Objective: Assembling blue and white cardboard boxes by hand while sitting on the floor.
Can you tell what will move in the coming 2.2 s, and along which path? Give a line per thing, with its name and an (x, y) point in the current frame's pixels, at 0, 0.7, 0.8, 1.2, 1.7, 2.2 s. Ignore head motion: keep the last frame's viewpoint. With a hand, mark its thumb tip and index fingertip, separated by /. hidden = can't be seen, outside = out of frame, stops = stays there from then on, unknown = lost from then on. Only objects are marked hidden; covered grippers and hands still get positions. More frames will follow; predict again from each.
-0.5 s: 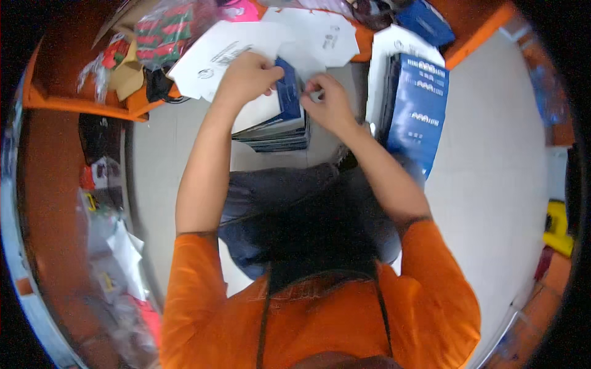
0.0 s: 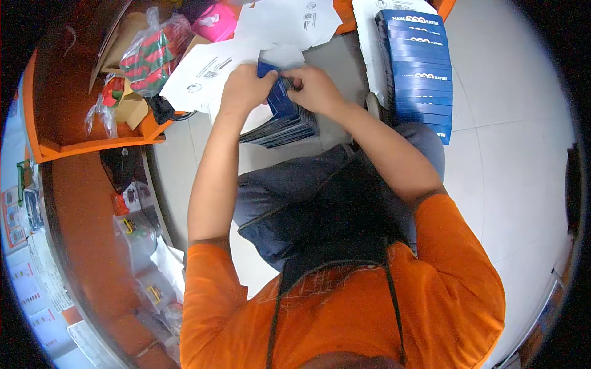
flat blue and white box blank: (235, 85) (232, 88) (233, 89) (239, 100) (251, 104) (254, 91)
left hand: (274, 71)/(265, 86) (266, 80)/(261, 78) (268, 80)/(263, 77) (266, 86)/(251, 106) (220, 123)/(220, 126) (226, 113)/(225, 121)
right hand: (290, 89)/(283, 76) (288, 102)/(287, 78) (288, 107)/(285, 79) (285, 108)/(289, 83) outside (383, 2)/outside

